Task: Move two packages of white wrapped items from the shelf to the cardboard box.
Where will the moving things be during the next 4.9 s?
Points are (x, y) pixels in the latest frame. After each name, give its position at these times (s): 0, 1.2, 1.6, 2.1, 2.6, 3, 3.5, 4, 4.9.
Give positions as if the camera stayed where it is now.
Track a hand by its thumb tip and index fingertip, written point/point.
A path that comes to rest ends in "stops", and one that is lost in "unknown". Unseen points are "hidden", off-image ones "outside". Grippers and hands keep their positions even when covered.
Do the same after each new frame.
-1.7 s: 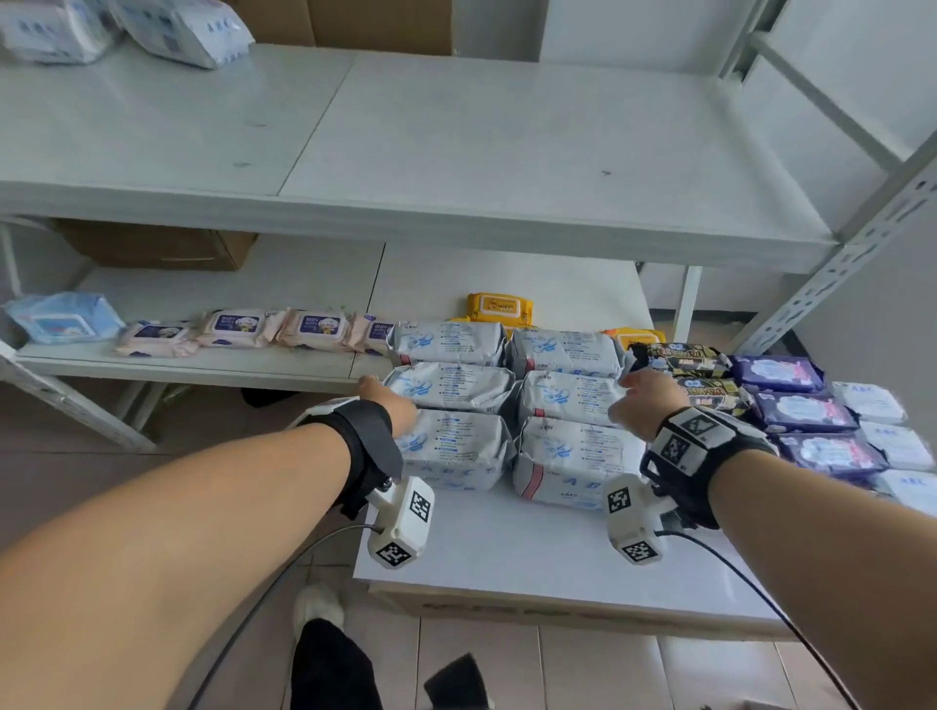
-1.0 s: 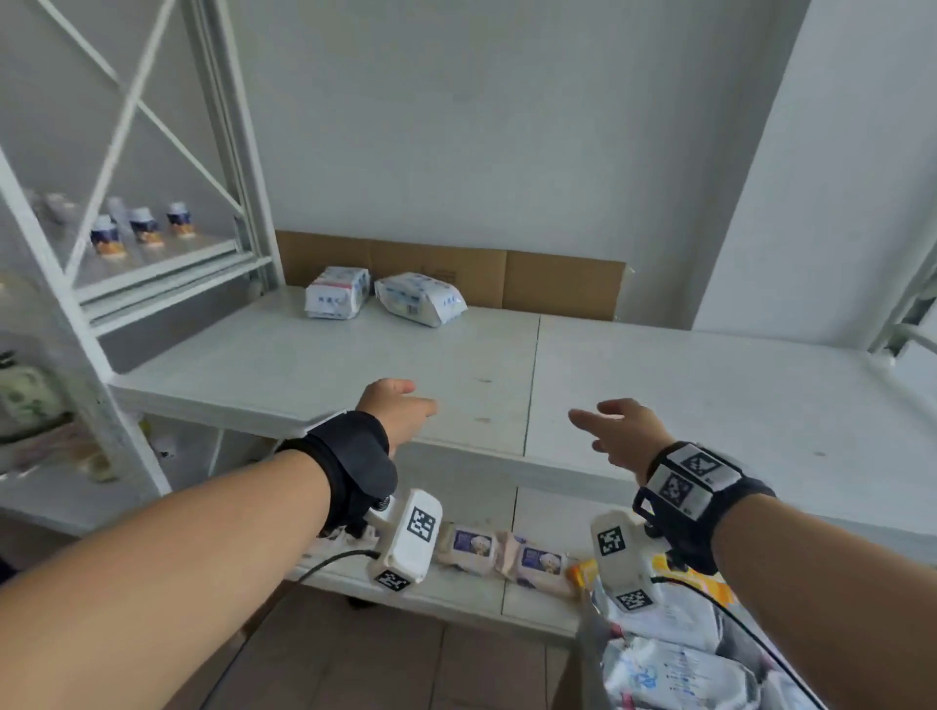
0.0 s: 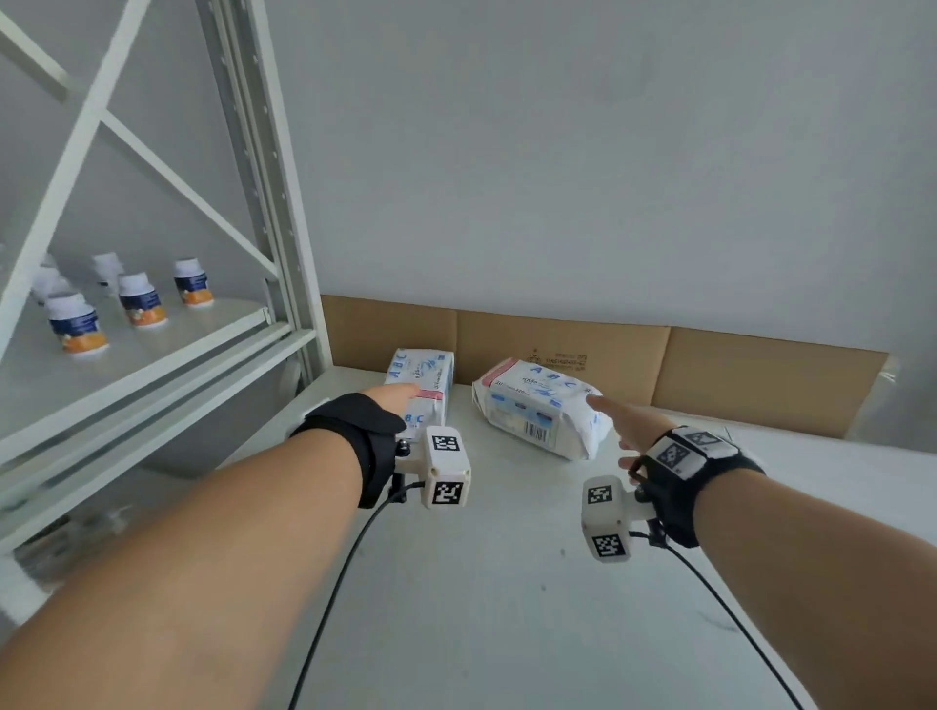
white ABC pad pack: (420, 384) (431, 372) (423, 377) (530, 419) outside hidden hidden hidden hidden
white ABC pad pack: (540, 407) (524, 398) (542, 408) (674, 453) hidden hidden hidden hidden hidden
left hand: (418, 384)/(405, 394) (432, 389)/(433, 383) (421, 375)/(406, 389) (534, 413)/(528, 418) outside unknown
right hand: (580, 395)/(601, 426) (534, 417)/(546, 415) (546, 422)/(567, 421) (706, 495)/(708, 469) unknown

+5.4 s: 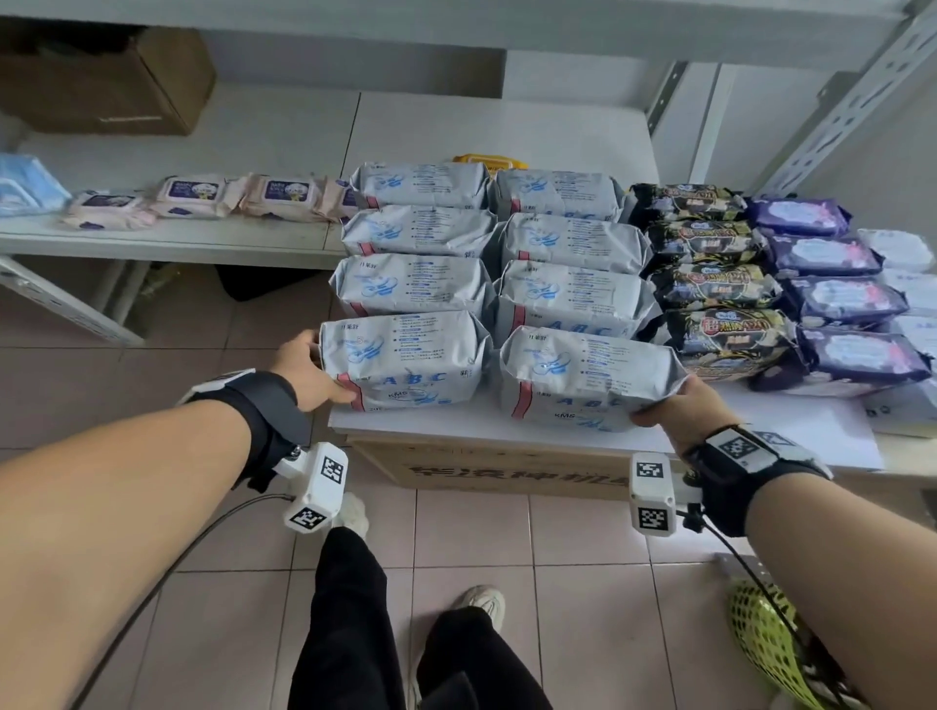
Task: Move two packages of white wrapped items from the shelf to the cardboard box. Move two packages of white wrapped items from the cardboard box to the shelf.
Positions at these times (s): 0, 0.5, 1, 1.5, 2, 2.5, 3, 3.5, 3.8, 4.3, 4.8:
white ABC pad pack: (420, 184) (420, 184) (420, 184) (420, 184) (425, 184) (420, 167) (417, 158) (357, 108) (304, 118) (96, 30) outside
white ABC pad pack: (559, 195) (559, 195) (559, 195) (559, 195) (551, 189) (542, 158) (533, 148) (475, 75) (393, 83) outside outside
left hand: (357, 399)/(329, 349) (318, 378)/(303, 363) (349, 228)/(294, 206) (385, 203)/(350, 177) (384, 219)/(365, 182) (389, 182)/(383, 178) (395, 174)/(402, 174) (352, 101)/(355, 120) (310, 112)/(319, 146) outside/(165, 74) outside
right hand: (631, 426)/(633, 380) (662, 397)/(671, 388) (652, 269)/(676, 254) (627, 213)/(645, 176) (599, 227)/(594, 186) (569, 164)/(571, 169) (552, 166)/(554, 168) (520, 85)/(516, 103) (449, 103)/(448, 134) outside/(362, 52) outside

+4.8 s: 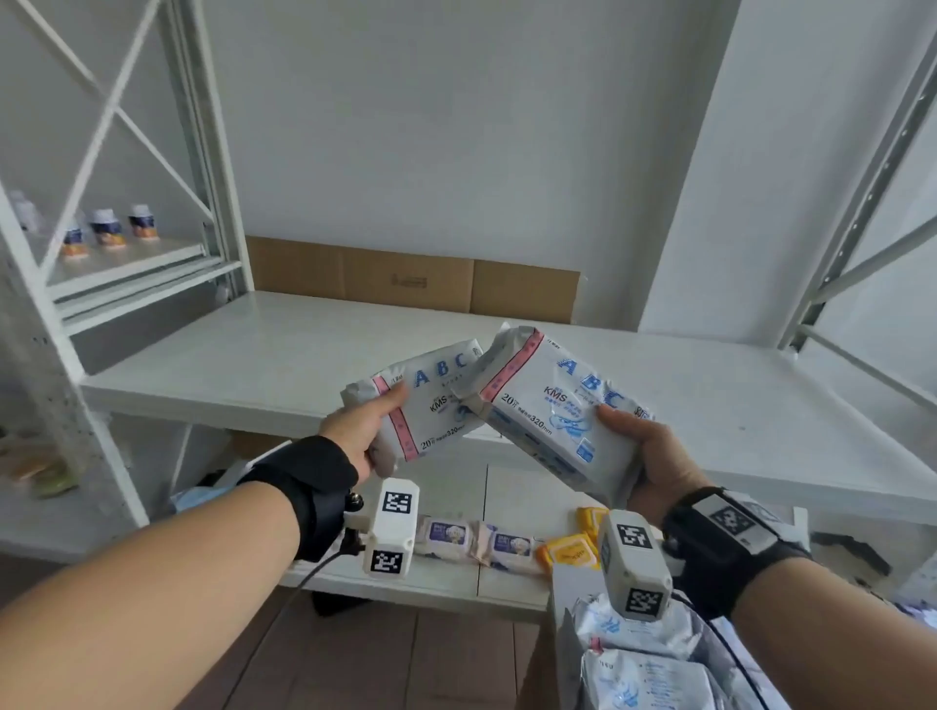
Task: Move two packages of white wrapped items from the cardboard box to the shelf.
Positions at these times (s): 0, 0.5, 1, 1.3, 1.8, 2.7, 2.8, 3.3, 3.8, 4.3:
white ABC pad pack: (417, 404) (315, 322) (313, 290) (310, 286) (316, 282) (316, 286) (315, 286) (325, 291) stops
white ABC pad pack: (558, 413) (403, 324) (416, 304) (407, 297) (405, 300) (396, 296) stops
left hand: (416, 385)/(404, 401) (312, 306)/(312, 321) (304, 280)/(299, 287) (297, 280)/(296, 283) (299, 285)/(306, 274) (306, 303)/(311, 292) (307, 304)/(309, 292) (317, 312)/(311, 304) (425, 365)/(427, 350) (517, 584)/(513, 543)
right hand: (592, 417)/(573, 412) (428, 331)/(425, 328) (426, 309)/(436, 307) (417, 306)/(427, 297) (437, 311)/(435, 293) (424, 326)/(432, 317) (424, 328)/(439, 320) (415, 314)/(425, 314) (506, 402)/(515, 385) (677, 702)/(710, 679)

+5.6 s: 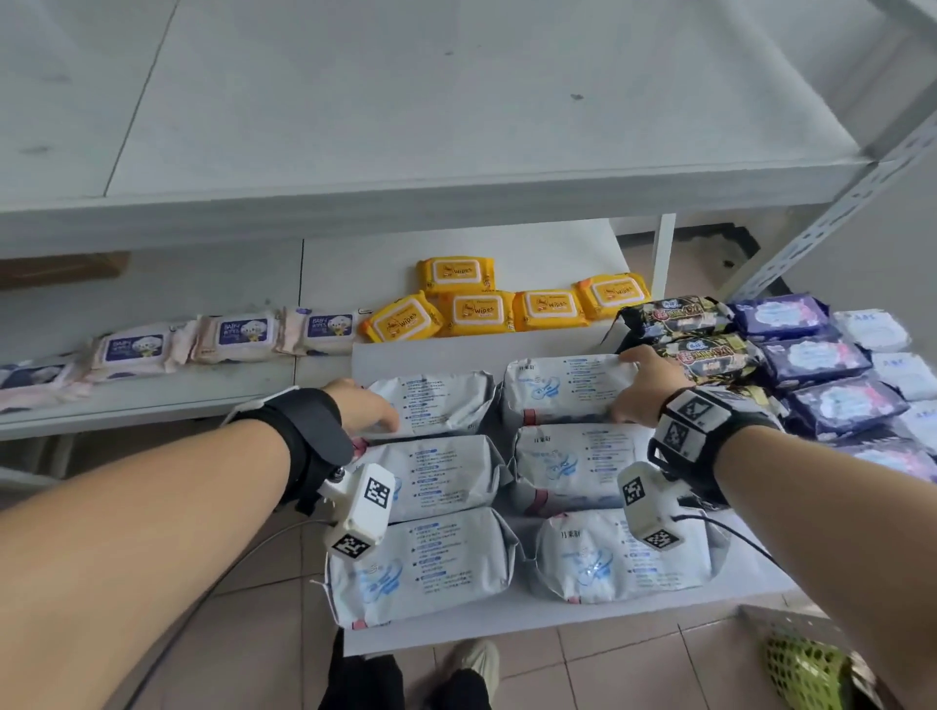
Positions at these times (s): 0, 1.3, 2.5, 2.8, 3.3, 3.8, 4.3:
white ABC pad pack: (429, 404) (390, 364) (346, 360) (307, 354) (23, 335) outside outside
white ABC pad pack: (568, 389) (519, 384) (490, 355) (475, 323) (308, 260) outside outside
left hand: (392, 429)/(368, 403) (336, 379)/(337, 353) (328, 361)/(327, 350) (292, 349)/(290, 348) outside/(38, 310) outside outside
right hand: (619, 415)/(620, 361) (553, 412)/(563, 353) (503, 333)/(529, 337) (511, 296)/(507, 298) (395, 221)/(355, 231) outside outside

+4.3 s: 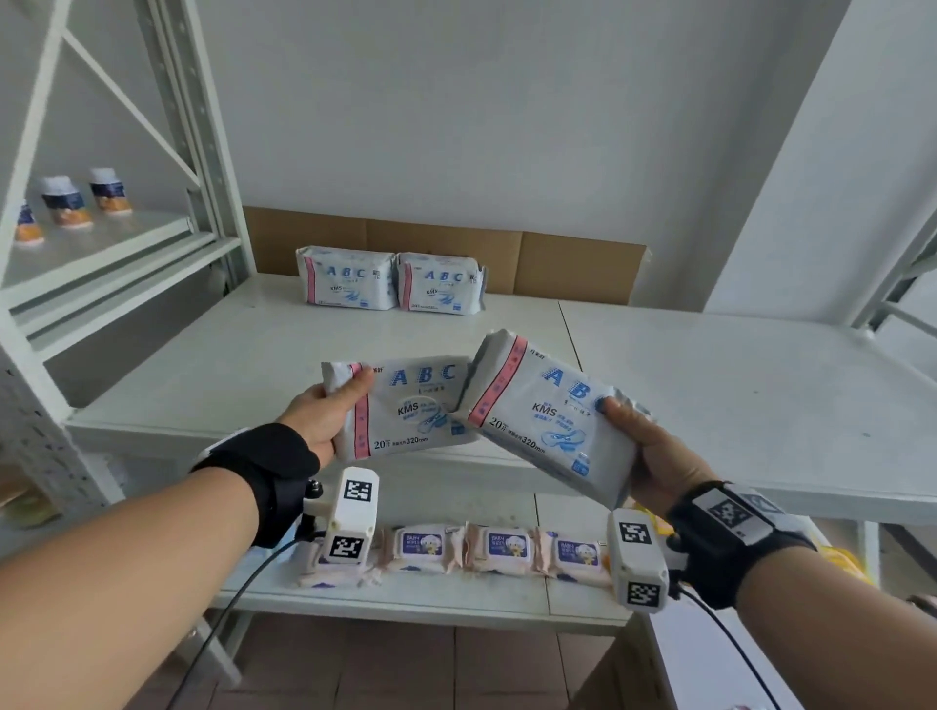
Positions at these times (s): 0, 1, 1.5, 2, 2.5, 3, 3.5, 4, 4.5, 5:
white ABC pad pack: (403, 405) (339, 307) (339, 302) stops
white ABC pad pack: (553, 416) (466, 322) (460, 316) (459, 312) (446, 301) stops
left hand: (372, 371)/(376, 385) (301, 274)/(305, 279) (322, 297)/(321, 281) (325, 310)/(309, 296) (364, 314)/(316, 298) (534, 352)/(518, 332) (706, 607)/(681, 555) outside/(731, 678) outside outside/(693, 660)
right hand: (600, 403)/(576, 402) (480, 315)/(486, 291) (470, 313)/(479, 283) (474, 308)/(482, 299) (489, 305)/(514, 305) (586, 361)/(601, 342) (860, 670)/(865, 618) outside outside outside

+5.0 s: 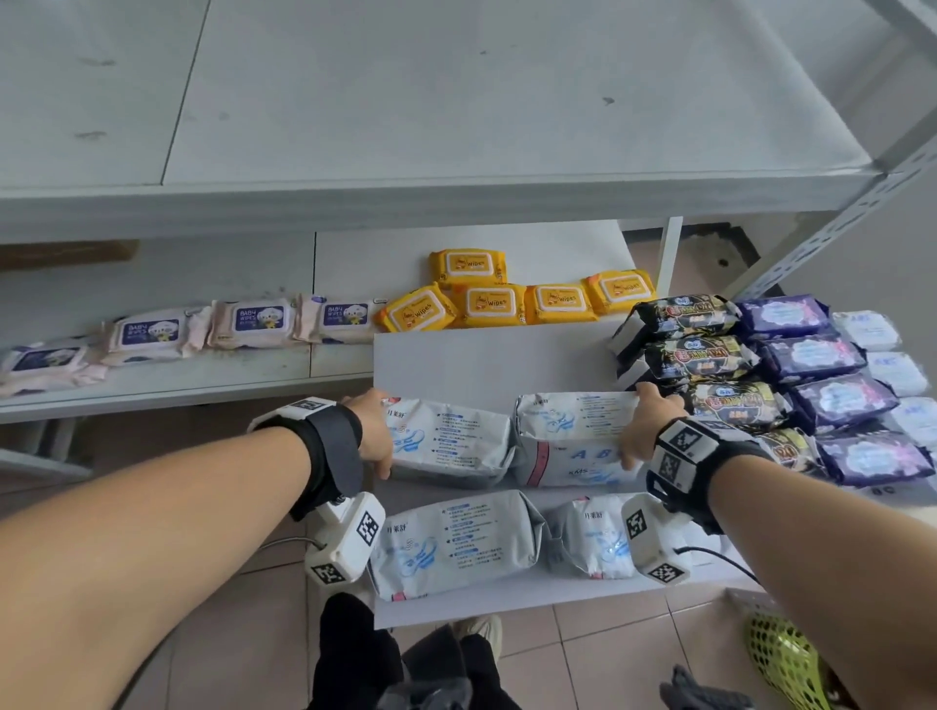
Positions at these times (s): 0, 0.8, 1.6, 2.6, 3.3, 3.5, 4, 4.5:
white ABC pad pack: (447, 439) (431, 417) (426, 397) (159, 213) outside outside outside outside
white ABC pad pack: (575, 438) (571, 411) (562, 387) (342, 153) outside outside outside outside
left hand: (393, 477)/(384, 401) (388, 435)/(386, 401) (412, 399)/(401, 398) (13, 163)/(85, 224) outside outside outside outside
right hand: (625, 467)/(642, 399) (598, 417)/(619, 378) (571, 398)/(583, 379) (439, 185)/(401, 164) outside outside outside outside

